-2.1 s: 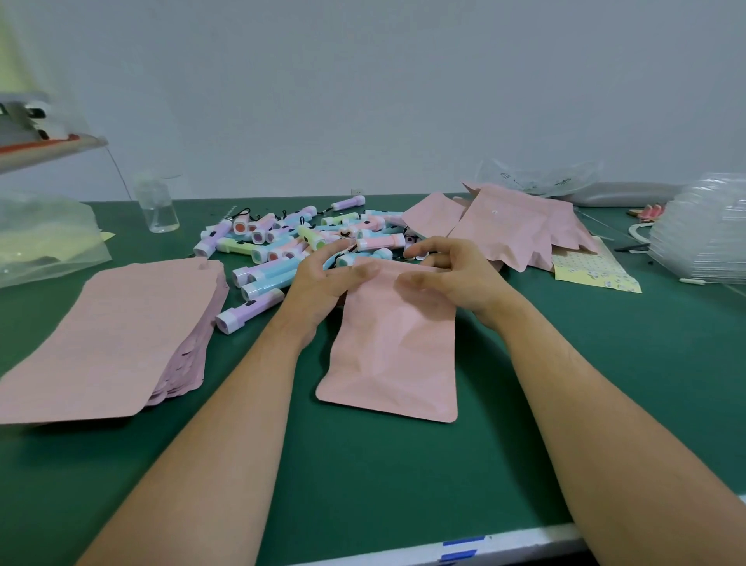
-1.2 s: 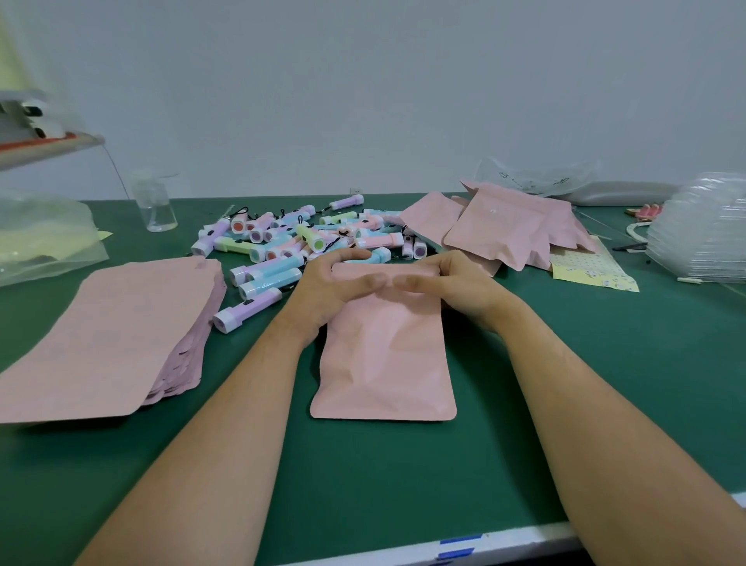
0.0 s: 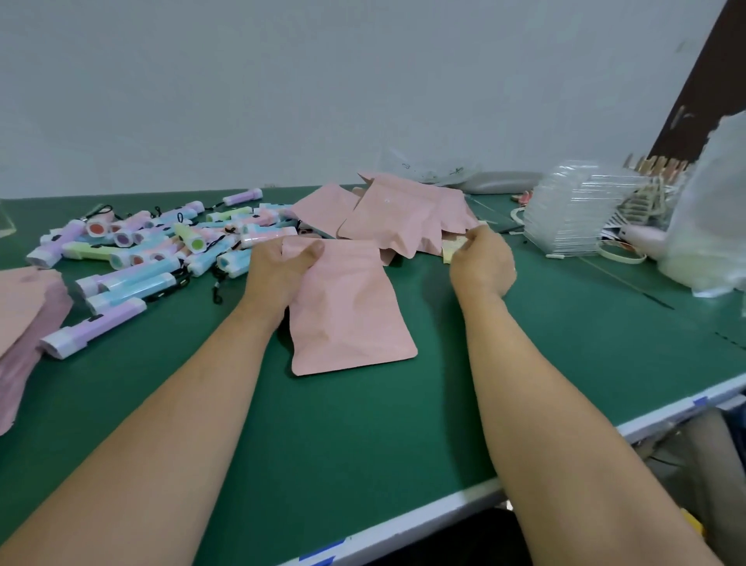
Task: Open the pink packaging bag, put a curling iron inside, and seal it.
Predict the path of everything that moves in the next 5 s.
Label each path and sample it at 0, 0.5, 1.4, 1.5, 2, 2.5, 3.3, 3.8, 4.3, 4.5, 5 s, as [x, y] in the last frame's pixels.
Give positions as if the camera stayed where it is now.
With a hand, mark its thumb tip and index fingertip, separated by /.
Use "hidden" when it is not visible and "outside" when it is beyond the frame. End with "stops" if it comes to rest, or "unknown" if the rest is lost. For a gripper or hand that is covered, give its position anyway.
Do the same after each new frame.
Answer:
pink packaging bag: [344, 307] [345, 313] [347, 317] [347, 317] [364, 303] [354, 299] [358, 303] stops
left hand: [322, 244]/[322, 242] [329, 252]/[328, 254] [327, 254]/[326, 256] [327, 254]/[326, 248] [344, 272]/[337, 248] [338, 260]/[337, 254] [334, 262]/[333, 259] stops
right hand: [471, 245]/[470, 235] [502, 269]/[503, 258] [497, 256]/[509, 260] [496, 246]/[501, 254] [376, 219]/[374, 238] [346, 231]/[345, 262] [470, 236]/[469, 245] [473, 246]/[479, 252] [468, 255]/[472, 262] [460, 254]/[469, 263] [479, 261]/[472, 263]

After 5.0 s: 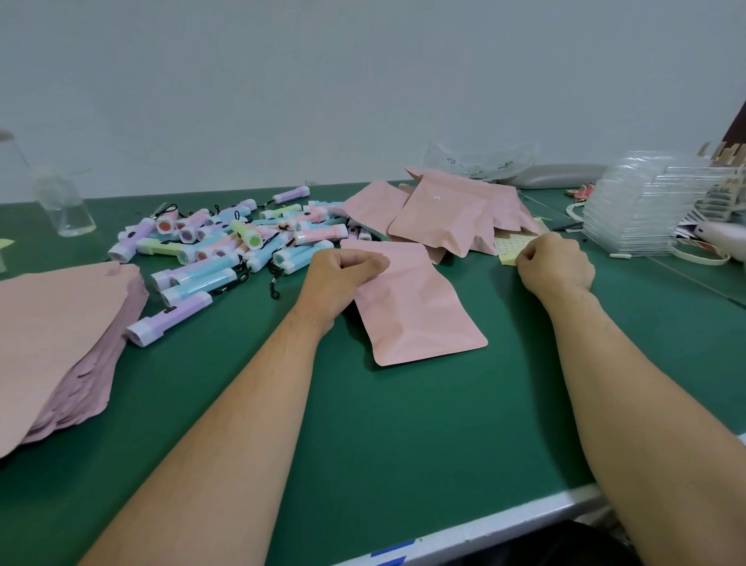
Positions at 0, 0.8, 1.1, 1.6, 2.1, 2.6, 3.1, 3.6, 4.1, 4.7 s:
pink packaging bag: [413, 303] [414, 304] [414, 307] [415, 307] [410, 300] [400, 285] [341, 236] [434, 179] [435, 180] [440, 190]
left hand: [385, 262]/[385, 259] [387, 259]/[388, 260] [385, 262]/[393, 260] [392, 267]/[391, 255] [389, 267]/[380, 245] [380, 262]/[366, 237] [312, 224]/[291, 212] [339, 251]/[333, 233] [334, 250]/[334, 232] [331, 257]/[333, 236]
right hand: [535, 260]/[527, 263] [445, 223]/[440, 234] [387, 251]/[386, 258] [399, 248]/[398, 265] [395, 271]/[400, 283] [413, 233]/[429, 233] [371, 256]/[367, 273] [436, 191]/[432, 206] [440, 194]/[446, 194] [421, 235]/[445, 221]

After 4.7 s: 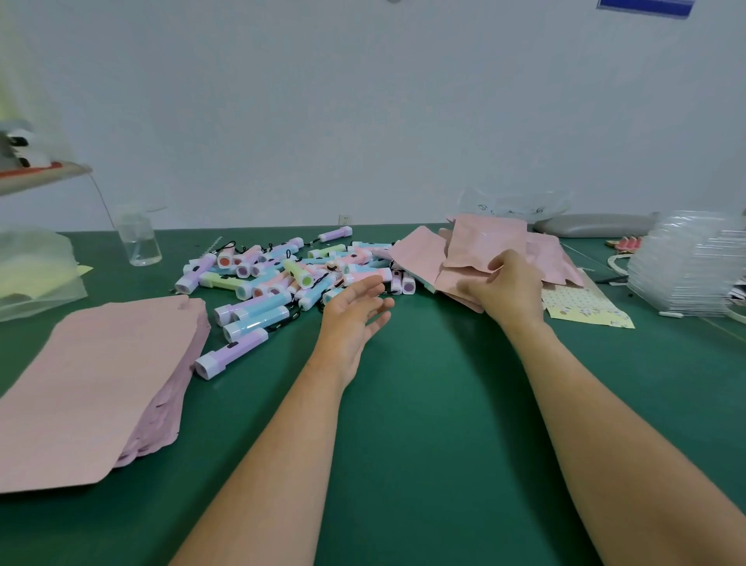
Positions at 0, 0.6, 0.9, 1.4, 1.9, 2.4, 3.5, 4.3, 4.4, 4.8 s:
pink packaging bag: [99, 385] [99, 385] [99, 385] [99, 385] [99, 385] [99, 385] [78, 396] [237, 219] [256, 247] [368, 274]
light blue mini curling iron: hidden [420, 278] [420, 278] [420, 278] [419, 276] [395, 271] [402, 291] [401, 287] [404, 309] [406, 305]
left hand: [381, 302]/[384, 282] [380, 301]/[384, 281] [379, 303]/[383, 283] [377, 301]/[382, 283] [377, 301]/[380, 283] [375, 297]/[375, 280] [213, 327]/[131, 316] [232, 216]/[214, 191] [305, 235]/[290, 194] [408, 313]/[410, 282]
right hand: [466, 284]/[489, 271] [472, 286]/[477, 283] [473, 287]/[480, 298] [436, 301]/[454, 315] [416, 288]/[451, 277] [410, 286]/[417, 289] [396, 302]/[414, 312] [394, 286]/[411, 295] [409, 256]/[395, 289] [406, 280]/[394, 291]

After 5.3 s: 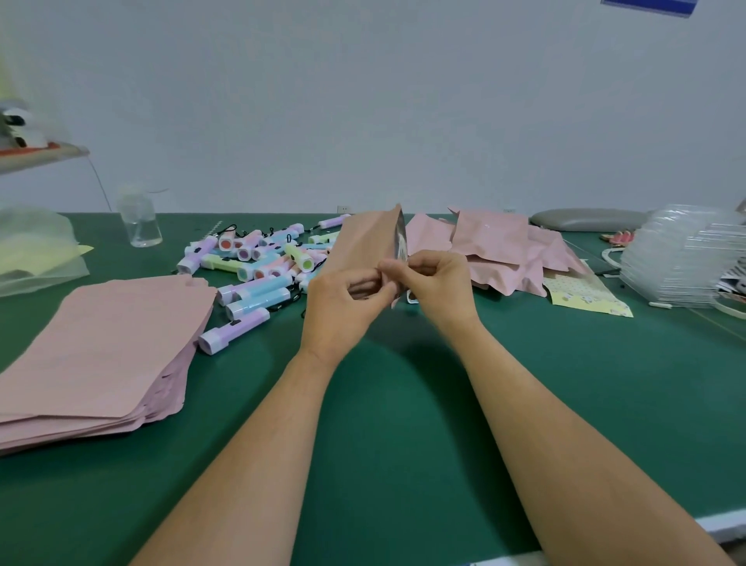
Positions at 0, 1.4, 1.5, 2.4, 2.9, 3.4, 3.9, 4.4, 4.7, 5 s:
pink packaging bag: [367, 249] [353, 234] [354, 234] [368, 238] [375, 233] [377, 238] [359, 245] [349, 237] [317, 246] [327, 250]
left hand: [395, 282]/[398, 280] [325, 288]/[336, 268] [320, 289]/[332, 259] [341, 286]/[356, 263] [345, 279]/[353, 277] [345, 293]/[347, 259] [326, 294]/[346, 294] [330, 282]/[331, 264] [326, 277]/[332, 268] [329, 287]/[328, 264]
right hand: [382, 261]/[388, 275] [392, 283]/[397, 295] [399, 289]/[401, 298] [386, 296]/[395, 309] [401, 282]/[402, 291] [371, 279]/[386, 297] [375, 288]/[380, 293] [361, 293]/[364, 292] [394, 287]/[377, 279] [436, 311]/[409, 277]

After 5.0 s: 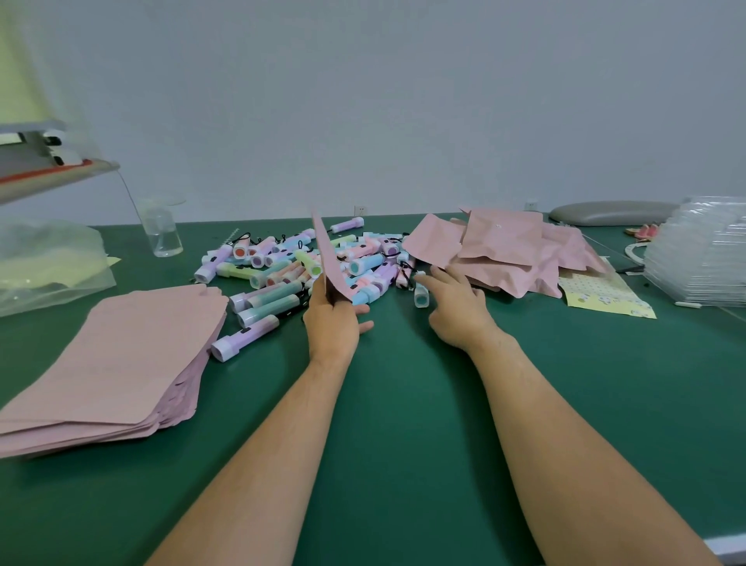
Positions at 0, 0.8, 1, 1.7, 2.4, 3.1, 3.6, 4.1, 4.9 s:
pink packaging bag: [330, 259] [324, 252] [327, 249] [356, 256] [332, 276] [360, 245] [366, 254] [365, 252] [376, 244]
light blue mini curling iron: [421, 292] [409, 263] [406, 271] [415, 247] [356, 262] [380, 277] hidden hidden hidden
left hand: [335, 293]/[335, 271] [338, 292]/[337, 271] [336, 289]/[346, 276] [350, 263]/[359, 297] [344, 280]/[345, 307] [355, 262]/[359, 304] [354, 266]/[362, 296] [354, 273]/[369, 292] [354, 263]/[379, 287]
right hand: [444, 315]/[417, 280] [413, 277]/[418, 277] [399, 282]/[432, 235] [410, 255]/[410, 246] [349, 275]/[357, 258] [378, 282]/[373, 265] [370, 294]/[366, 289] [391, 289]/[378, 280] [370, 279]/[361, 260]

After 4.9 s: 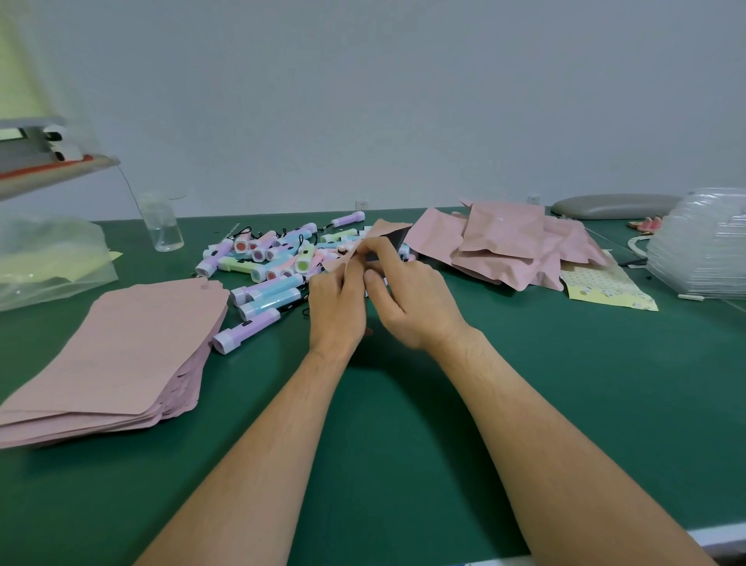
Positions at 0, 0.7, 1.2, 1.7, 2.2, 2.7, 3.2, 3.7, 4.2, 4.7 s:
pink packaging bag: [377, 237] [390, 241] [372, 235] [403, 223] [410, 334] [391, 347] [393, 356] [394, 368] [399, 364] [418, 355]
left hand: [355, 255]/[379, 279] [394, 263]/[385, 300] [357, 241]/[349, 279] [359, 238]/[349, 227] [377, 279]/[375, 281] [367, 293]/[369, 290] [375, 292]/[373, 295] [390, 300]/[376, 287] [386, 294]/[385, 278] [388, 296]/[395, 302]
right hand: [370, 271]/[361, 252] [408, 272]/[402, 276] [428, 235]/[414, 205] [466, 190]/[458, 202] [432, 270]/[439, 296] [407, 289]/[411, 300] [407, 294]/[414, 303] [392, 301]/[402, 308] [400, 300]/[409, 309] [587, 250]/[566, 285]

